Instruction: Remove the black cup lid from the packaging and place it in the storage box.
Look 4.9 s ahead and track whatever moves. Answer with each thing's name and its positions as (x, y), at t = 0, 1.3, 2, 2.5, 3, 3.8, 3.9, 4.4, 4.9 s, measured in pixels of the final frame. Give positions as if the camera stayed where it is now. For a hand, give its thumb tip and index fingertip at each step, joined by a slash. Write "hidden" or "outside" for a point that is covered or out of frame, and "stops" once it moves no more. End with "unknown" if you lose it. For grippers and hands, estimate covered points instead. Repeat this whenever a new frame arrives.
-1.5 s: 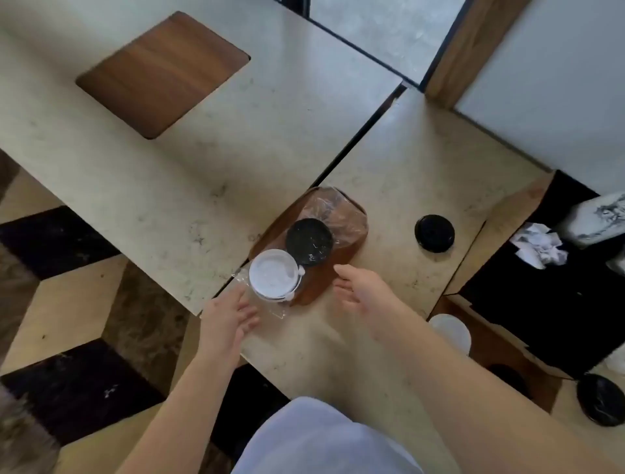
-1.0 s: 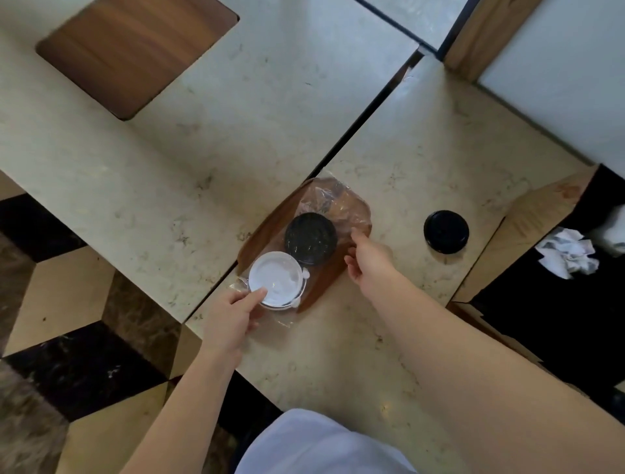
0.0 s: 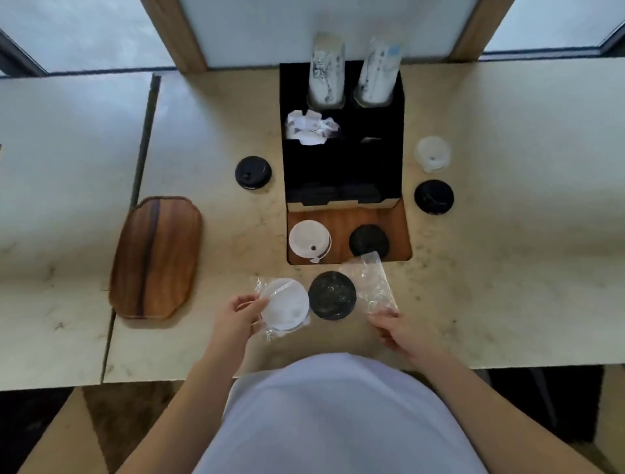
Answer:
clear plastic bag: (327, 294) (366, 298) (370, 298) (368, 298) (368, 295) (369, 296) (370, 299) (369, 301) (350, 299)
stack of black cup lids: (332, 295) (353, 295) (352, 296) (351, 297) (351, 296) (350, 296) (350, 296) (349, 297) (337, 300)
stack of white cup lids: (284, 304) (290, 300) (290, 300) (290, 300) (290, 300) (290, 300) (290, 300) (290, 300) (299, 303)
left hand: (267, 299)/(261, 298) (361, 318)/(358, 277) (361, 318)/(356, 276) (358, 319)/(355, 278) (358, 320)/(354, 277) (358, 317)/(353, 278) (358, 318)/(353, 278) (360, 321)/(352, 275) (326, 323)/(310, 280)
right hand: (367, 318)/(373, 322) (387, 260)/(386, 263) (392, 261)/(390, 265) (389, 262)/(385, 268) (402, 257)/(397, 263) (407, 301)/(414, 307) (414, 304)/(421, 312) (408, 282)/(405, 269) (409, 288)/(400, 282)

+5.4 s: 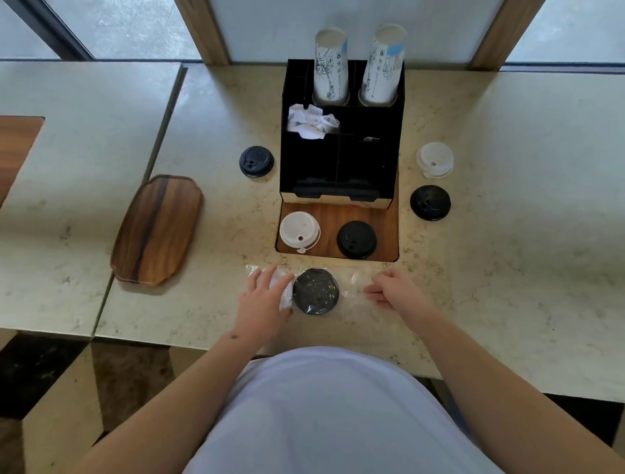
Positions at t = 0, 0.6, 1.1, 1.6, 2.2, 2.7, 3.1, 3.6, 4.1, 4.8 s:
clear plastic bag: (324, 291) (321, 290) (317, 294) (312, 293) (309, 294) (320, 285) (337, 281) (325, 289) stops
stack of black cup lids: (315, 291) (315, 291) (315, 291) (315, 294) (313, 297) (374, 281) (394, 221) (337, 229) (307, 210) (305, 170)
stack of white cup lids: (279, 289) (279, 290) (280, 292) (280, 292) (280, 290) (282, 288) (285, 290) (281, 302) stops
left hand: (292, 308)/(290, 274) (293, 308)/(290, 273) (291, 312)/(291, 277) (292, 311)/(291, 275) (293, 308)/(290, 277) (297, 306)/(292, 275) (305, 308)/(293, 270) (329, 214)/(325, 218) (300, 199)/(300, 205) (290, 171)/(290, 173)
right hand: (373, 278)/(372, 280) (374, 275)/(369, 282) (342, 299)/(346, 301) (327, 291)/(332, 297) (324, 299)/(327, 298) (385, 274)/(383, 284) (407, 221)/(406, 223) (336, 239)/(350, 218) (333, 205)/(334, 194) (321, 163)/(325, 158)

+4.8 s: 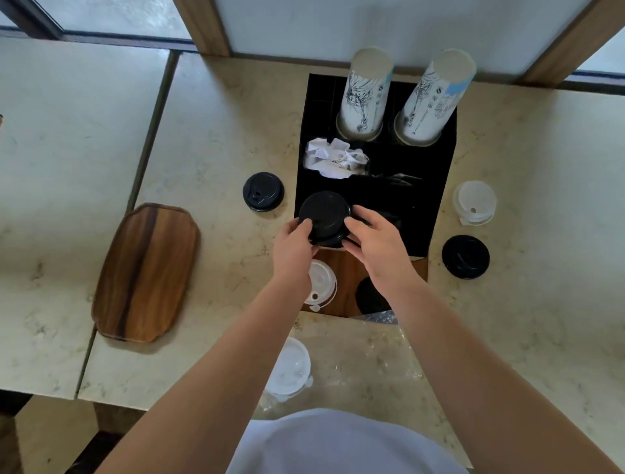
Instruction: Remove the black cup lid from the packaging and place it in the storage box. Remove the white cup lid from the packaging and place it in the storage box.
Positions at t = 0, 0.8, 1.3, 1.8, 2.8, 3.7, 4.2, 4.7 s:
clear plastic bag: (344, 358) (344, 358) (344, 358) (339, 352) (366, 355) (365, 358) (363, 355) (333, 353)
stack of white cup lids: (288, 367) (288, 367) (288, 367) (285, 363) (331, 347) (325, 355) (333, 354) (343, 361)
left hand: (308, 223)/(307, 221) (304, 185)/(327, 198) (289, 254)/(295, 256) (263, 361)/(261, 371) (308, 356)/(304, 352) (306, 352)/(297, 358) (289, 348)/(288, 352) (265, 347)/(261, 350)
right hand: (348, 221)/(351, 208) (333, 191)/(337, 203) (382, 249)/(378, 257) (409, 338)/(402, 342) (377, 380)/(351, 352) (355, 373)/(348, 356) (354, 376)/(353, 359) (362, 380)/(358, 364)

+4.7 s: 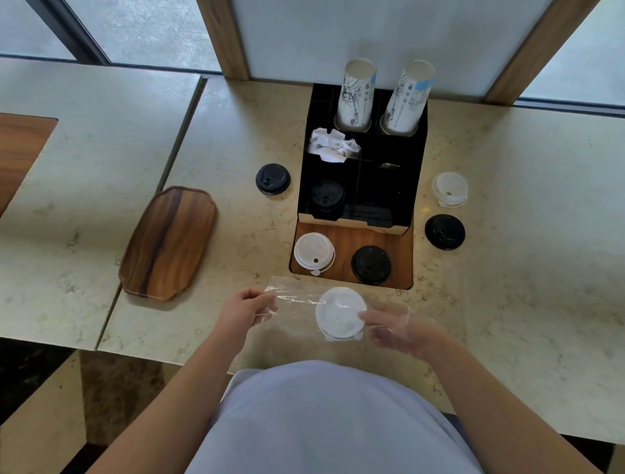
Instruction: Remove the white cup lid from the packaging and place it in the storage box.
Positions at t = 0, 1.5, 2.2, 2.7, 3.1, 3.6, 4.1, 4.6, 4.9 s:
clear plastic bag: (332, 311) (229, 252) (228, 247) stops
stack of white cup lids: (341, 313) (358, 289) (351, 251) (370, 229) (377, 220) (389, 191) (383, 197) stops
left hand: (273, 296)/(269, 300) (210, 300)/(200, 310) (343, 246)/(338, 239) (352, 221)/(349, 223) (370, 195)/(368, 192) (375, 172)/(372, 183) (376, 163)/(376, 188) (373, 172)/(381, 193) (376, 166)/(384, 187)
right hand: (357, 314)/(354, 310) (368, 293)/(368, 294) (343, 270)/(354, 251) (399, 234)/(392, 221) (394, 213)/(397, 207) (403, 191)/(408, 190) (388, 189)/(389, 200) (393, 190)/(394, 194) (397, 189)/(394, 197)

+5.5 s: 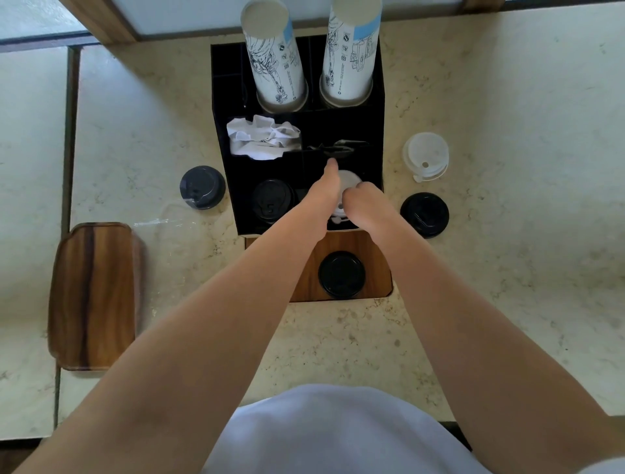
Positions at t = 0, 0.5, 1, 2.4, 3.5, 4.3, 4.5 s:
white cup lids with tabs: (263, 267) (263, 267) (263, 267) (276, 280) (375, 209) (359, 245) (361, 249)
translucent white cup lid: (426, 155) (426, 155) (426, 155) (426, 155) (422, 153) (362, 233) (363, 237)
left hand: (335, 160)/(332, 187) (329, 173)/(340, 190) (248, 289)/(236, 280) (263, 277)/(260, 279) (362, 196)/(362, 193) (339, 216)/(348, 217) (346, 217)/(358, 220)
right hand: (350, 196)/(349, 204) (339, 219)/(350, 191) (321, 266)/(309, 263) (292, 270)/(298, 273) (406, 174)/(441, 130) (354, 260)/(374, 200) (354, 262)/(372, 200)

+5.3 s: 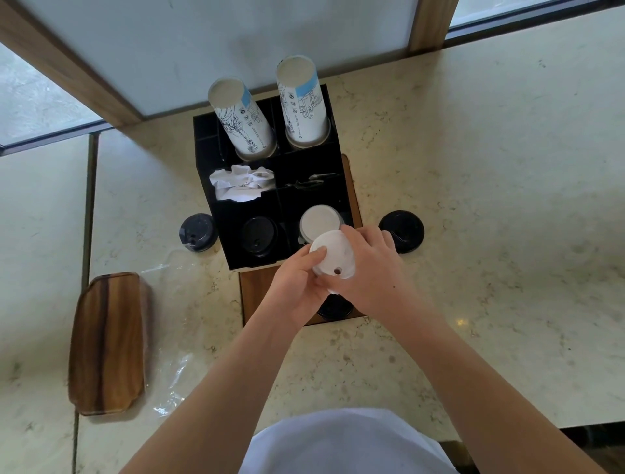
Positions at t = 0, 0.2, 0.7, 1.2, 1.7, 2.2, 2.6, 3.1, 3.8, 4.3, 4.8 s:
white cup lids with tabs: (332, 262) (331, 259) (331, 250) (331, 247) (315, 233) (317, 229) stops
translucent white cup lid: (334, 253) (332, 251) (332, 242) (331, 241) (312, 225) (312, 220) (312, 220) (311, 220) (312, 220) stops
left hand: (325, 249)/(337, 242) (311, 238)/(333, 238) (309, 239)/(333, 233) (327, 244)/(332, 241) (304, 243)/(304, 227) (292, 200)/(306, 214) (307, 225)/(306, 226) (310, 239)/(305, 229) (316, 242)/(302, 222) (309, 238)/(304, 235) (307, 208)/(310, 214)
right hand: (315, 274)/(343, 230) (309, 268)/(342, 229) (309, 263)/(342, 223) (313, 262)/(340, 216) (329, 224)/(329, 205) (328, 195)/(331, 206) (328, 200)/(332, 208) (327, 207)/(327, 209) (331, 210)/(332, 207) (329, 216)/(329, 218) (325, 218)/(325, 225)

